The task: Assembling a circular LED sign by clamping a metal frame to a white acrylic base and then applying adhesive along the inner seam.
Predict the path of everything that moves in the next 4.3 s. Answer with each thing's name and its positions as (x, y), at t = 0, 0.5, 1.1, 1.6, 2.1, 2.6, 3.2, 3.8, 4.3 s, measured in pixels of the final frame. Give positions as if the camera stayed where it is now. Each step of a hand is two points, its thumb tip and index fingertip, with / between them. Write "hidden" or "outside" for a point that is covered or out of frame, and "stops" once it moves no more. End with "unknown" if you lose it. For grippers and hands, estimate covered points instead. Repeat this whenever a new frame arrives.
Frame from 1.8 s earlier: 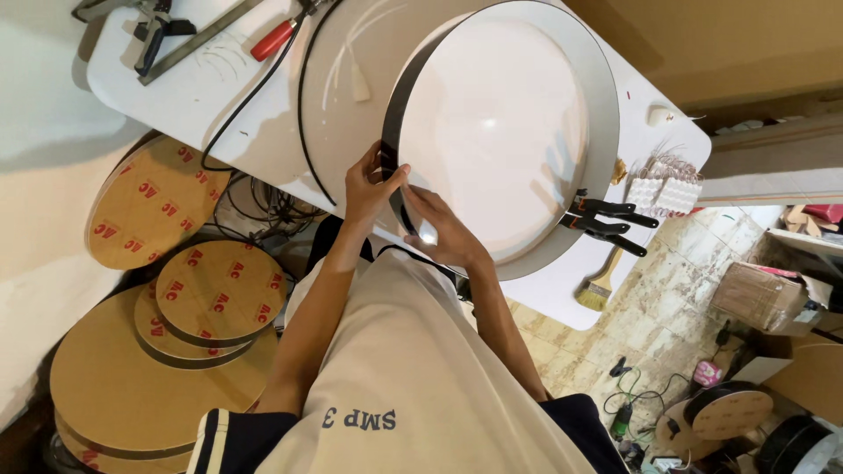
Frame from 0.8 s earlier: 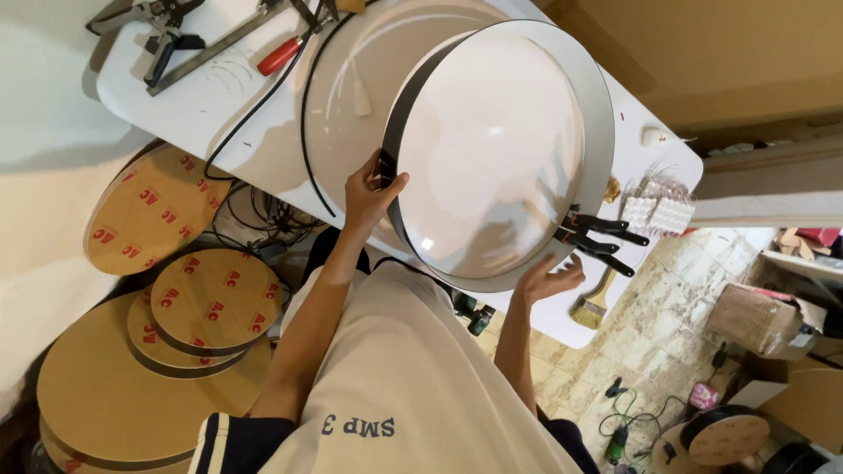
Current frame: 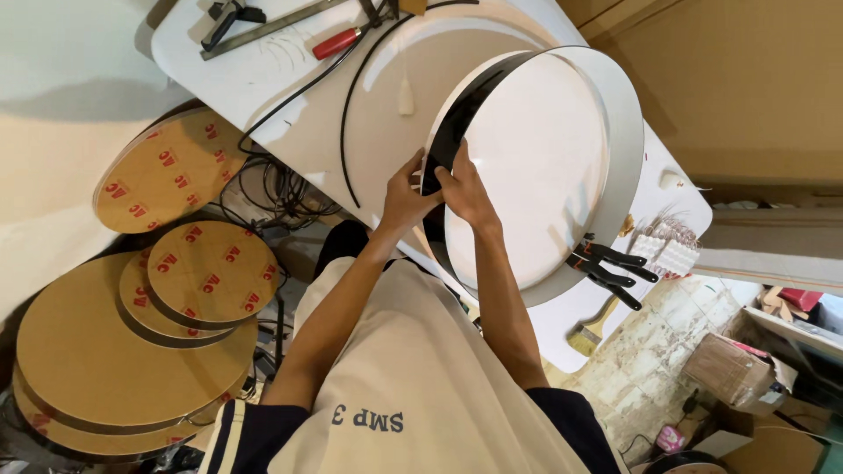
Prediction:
right hand: (441, 171)/(453, 129) (442, 174)/(454, 132) (434, 167)/(443, 129) (427, 204)/(439, 156) (434, 205)/(442, 154) (439, 207)/(449, 149) (440, 207)/(452, 146) (438, 205)/(452, 149) (460, 194)/(459, 152)

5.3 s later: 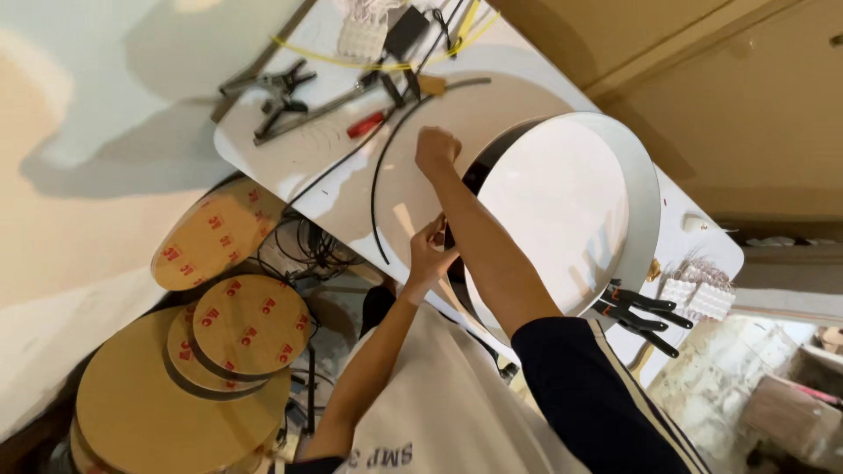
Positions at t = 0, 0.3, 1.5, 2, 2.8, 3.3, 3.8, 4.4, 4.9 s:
small white glue bottle: (446, 156) (450, 151) (519, 225) (525, 220) (518, 216) (513, 213) stops
left hand: (467, 240)/(454, 225) (461, 240)/(442, 215) (459, 218)/(444, 198) (461, 223)/(444, 200) (454, 225)/(440, 202) (459, 216)/(445, 195) (452, 215)/(437, 197) stops
right hand: (433, 159)/(431, 156) (445, 149)/(449, 136) (512, 227)/(506, 219) (519, 224)/(518, 212) (517, 218)/(511, 210) (504, 217)/(500, 205) stops

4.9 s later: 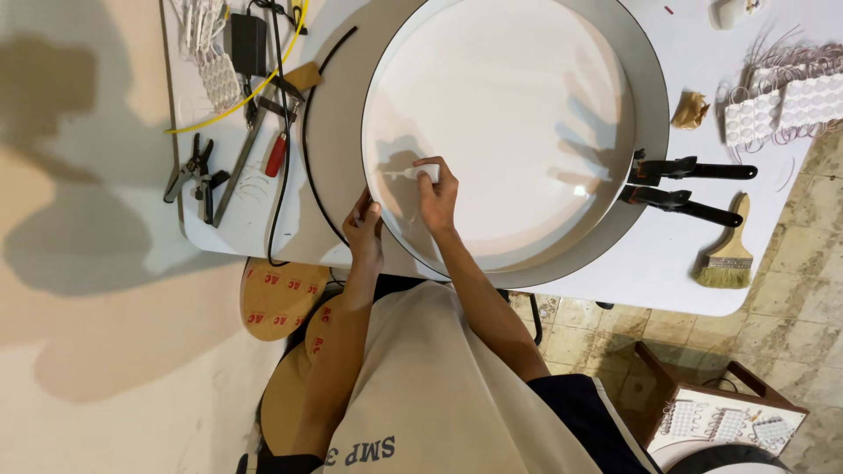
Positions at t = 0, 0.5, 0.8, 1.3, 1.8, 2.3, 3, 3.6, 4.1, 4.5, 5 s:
round metal frame with white acrylic base and clamps: (514, 134) (513, 134) (514, 134) (511, 131) (497, 142) (475, 157) (470, 164) (463, 170) (467, 168) (492, 152) (503, 144)
small white glue bottle: (423, 172) (423, 172) (422, 172) (461, 165) (306, 140) (325, 136) (337, 141) stops
left hand: (380, 202)/(369, 188) (380, 202)/(369, 188) (381, 201)/(370, 187) (380, 202)/(369, 188) (392, 207)/(374, 190) (383, 210)/(367, 194) (384, 214)/(369, 195) (385, 221)/(368, 198) (378, 219)/(365, 198) (384, 211)/(375, 197) (381, 208)/(374, 195)
right hand: (424, 178)/(414, 168) (423, 177)/(414, 169) (423, 177)/(414, 168) (461, 169)/(456, 155) (317, 146)/(307, 124) (346, 137)/(334, 133) (369, 103)/(350, 104) (357, 170)/(371, 132) (358, 171)/(373, 137) (407, 214)/(405, 194) (401, 260)/(392, 238)

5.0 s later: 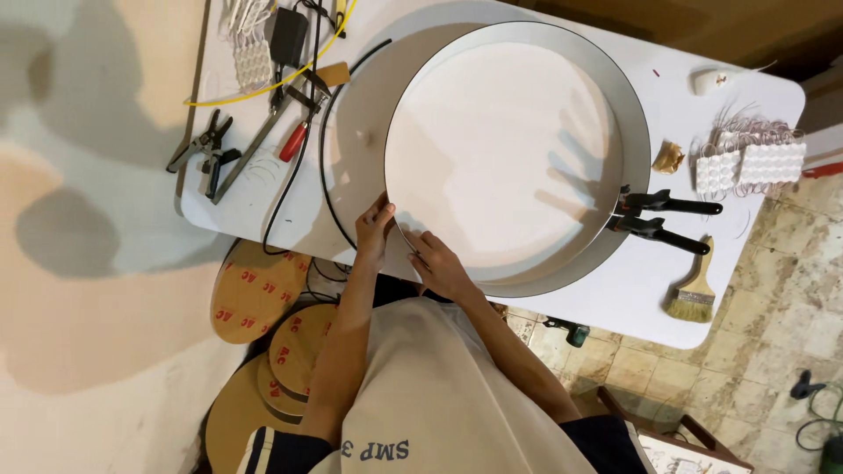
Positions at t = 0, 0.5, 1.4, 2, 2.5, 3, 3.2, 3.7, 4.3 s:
round metal frame with white acrylic base and clamps: (516, 159) (514, 164) (498, 182) (507, 169) (510, 159) (505, 164) (499, 167) (484, 166) (479, 170)
left hand: (395, 202)/(387, 193) (395, 209)/(389, 197) (400, 224)/(389, 214) (405, 222)/(390, 211) (412, 219)/(395, 209) (395, 224)/(393, 213) (396, 222)/(395, 208) (412, 236)/(390, 208) (415, 238)/(388, 212)
right hand: (409, 253)/(402, 232) (412, 260)/(404, 240) (491, 239)/(488, 223) (492, 236)/(495, 182) (494, 229)/(494, 172) (447, 223)/(445, 195) (392, 231)/(400, 191) (392, 216)/(386, 213) (384, 203)/(381, 199)

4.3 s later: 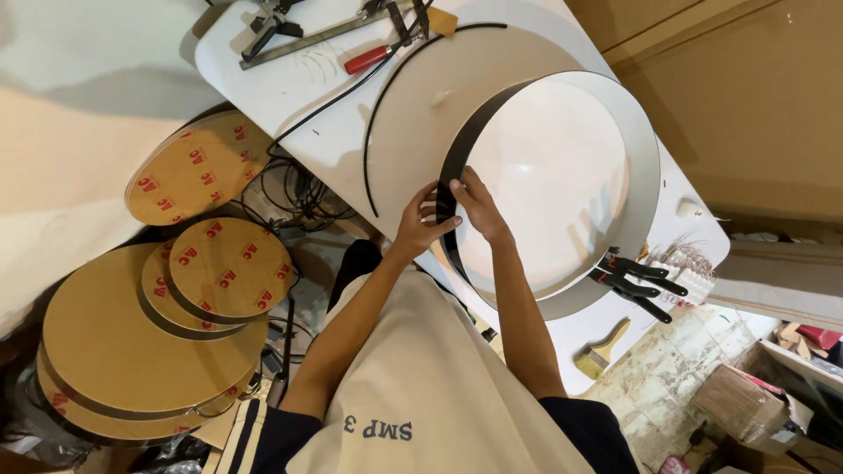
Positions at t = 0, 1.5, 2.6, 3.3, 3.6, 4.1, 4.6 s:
left hand: (460, 221)/(436, 183) (447, 195)/(425, 183) (438, 197)/(422, 187) (451, 203)/(434, 192) (447, 186)/(428, 179) (457, 182)/(436, 175) (461, 188)/(434, 173)
right hand: (450, 176)/(441, 169) (543, 195)/(557, 178) (539, 198)/(552, 181) (626, 181)/(645, 166) (622, 187)/(633, 176) (621, 209)/(636, 203) (574, 184)/(581, 162)

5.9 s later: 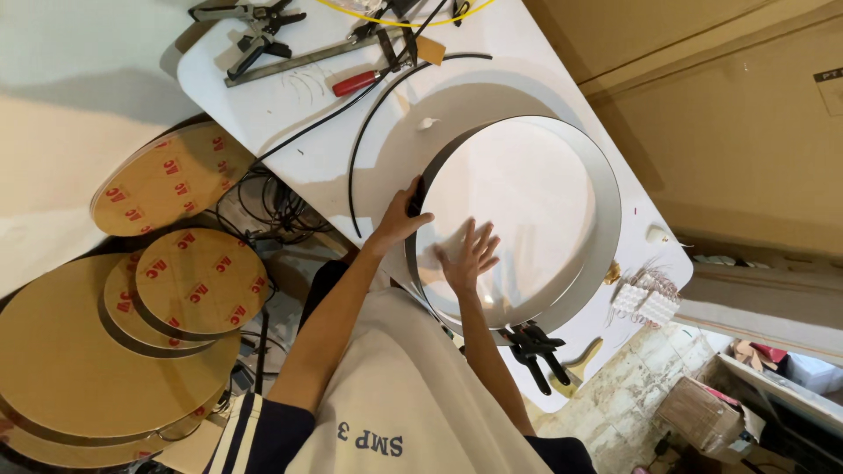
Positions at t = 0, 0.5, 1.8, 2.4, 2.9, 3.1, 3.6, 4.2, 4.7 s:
round metal frame with white acrylic base and clamps: (515, 228) (517, 223) (518, 235) (517, 245) stops
left hand: (433, 217)/(418, 175) (431, 234)/(417, 192) (441, 257)/(430, 210) (444, 276)/(432, 223) (439, 254)/(437, 222) (433, 247)/(439, 224) (419, 239)/(435, 220) (450, 285)/(428, 226) (445, 278)/(428, 221)
right hand: (430, 253)/(471, 217) (422, 206)/(436, 175) (439, 242)/(436, 218) (444, 235)/(440, 225) (446, 238)/(440, 222) (442, 244)/(437, 227) (446, 249)/(442, 227) (439, 250)/(437, 220) (440, 246)/(442, 215)

